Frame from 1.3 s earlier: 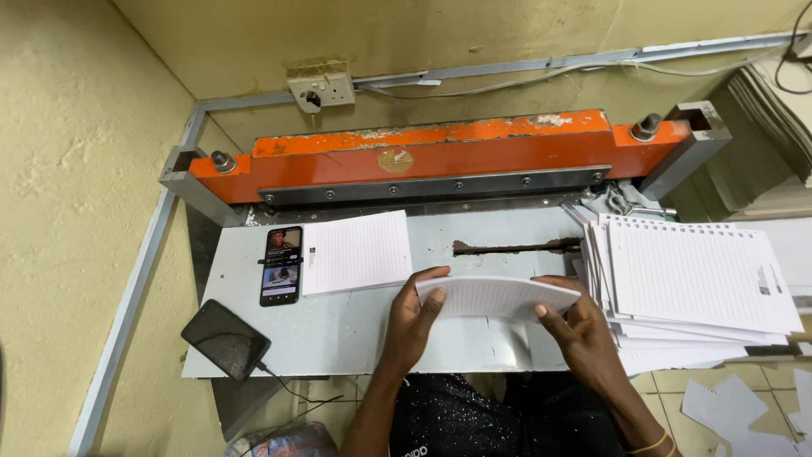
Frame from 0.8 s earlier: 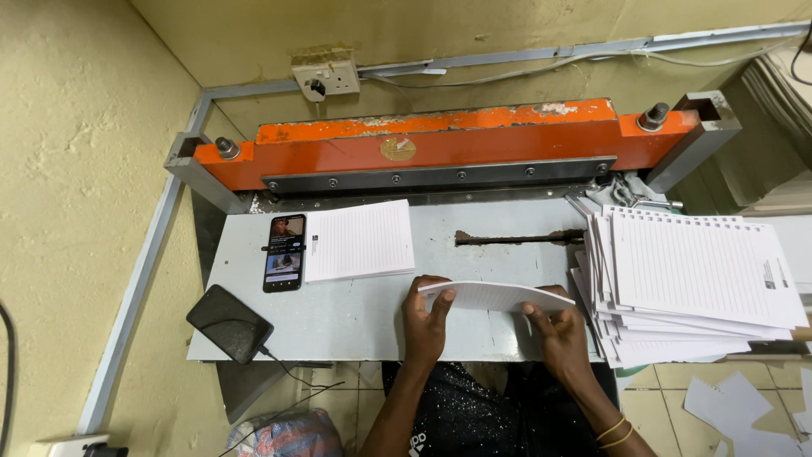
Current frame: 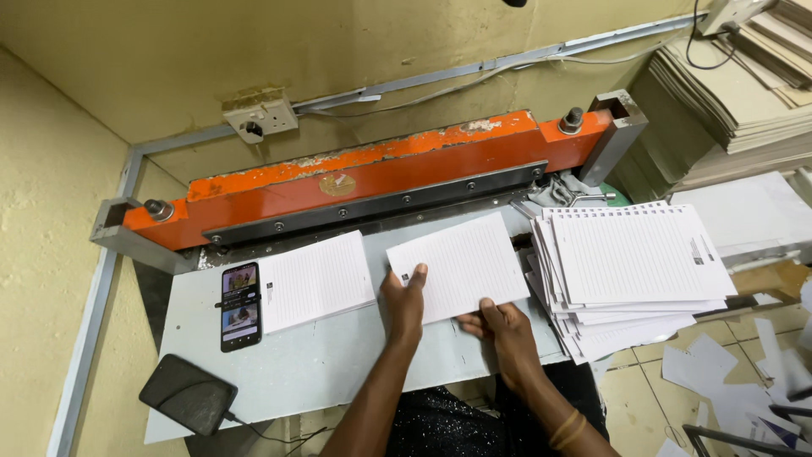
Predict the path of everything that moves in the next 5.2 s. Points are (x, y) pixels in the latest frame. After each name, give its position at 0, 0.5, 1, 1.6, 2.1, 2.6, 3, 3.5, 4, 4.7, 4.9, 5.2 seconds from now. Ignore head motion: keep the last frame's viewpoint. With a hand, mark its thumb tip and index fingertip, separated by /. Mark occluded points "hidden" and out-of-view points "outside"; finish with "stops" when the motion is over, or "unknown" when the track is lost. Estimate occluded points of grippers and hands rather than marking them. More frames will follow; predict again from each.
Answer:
bunch of white lined sheets: (457, 267) (463, 230) (466, 227) (468, 229) (451, 245) (640, 245) (624, 251) stops
bunch of white lined sheets: (315, 281) (315, 281) (315, 281) (315, 281) (315, 281) (315, 278) (384, 336) (446, 315) (457, 327) (458, 263) (461, 241) (460, 228)
left hand: (422, 266)/(414, 264) (418, 258)/(409, 248) (422, 249)/(413, 235) (387, 347)/(388, 334) (343, 309)/(339, 305) (336, 302)/(337, 300) (397, 378)/(398, 377) (384, 321)/(394, 306) (411, 335)/(408, 324) (417, 257)/(415, 254) (414, 254)/(408, 252) (414, 254)/(406, 245)
right hand: (484, 299)/(480, 314) (485, 251)/(481, 254) (488, 245)/(491, 245) (489, 245)/(493, 246) (481, 265)/(482, 272) (622, 316)/(630, 268) (441, 335)/(435, 340) (493, 317)/(491, 299) (493, 331)/(495, 338) (486, 293)/(478, 310) (487, 266)/(480, 270) (486, 246)/(485, 250)

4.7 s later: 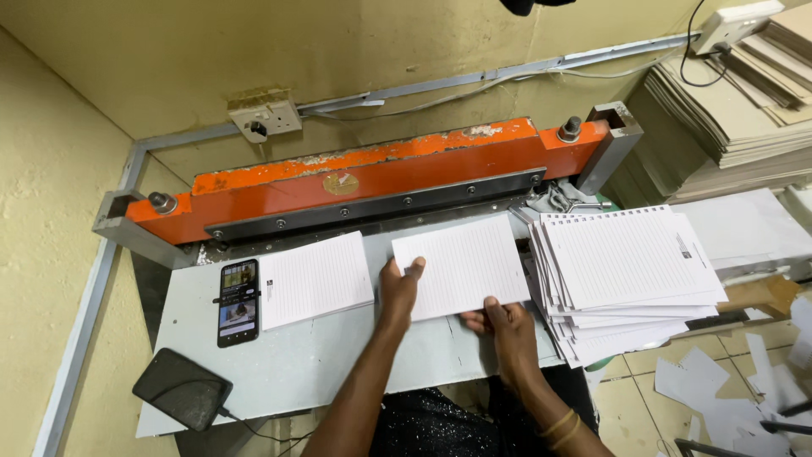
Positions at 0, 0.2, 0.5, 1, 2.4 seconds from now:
bunch of white lined sheets: (461, 267) (464, 245) (464, 232) (467, 232) (650, 214)
left hand: (420, 259)/(418, 257) (417, 257)/(411, 255) (418, 256)/(409, 248) (422, 254)/(414, 239) (340, 310)/(338, 305)
right hand: (488, 296)/(479, 314) (490, 270)/(482, 274) (489, 251)/(487, 256) (493, 249)/(492, 252) (643, 294)/(623, 272)

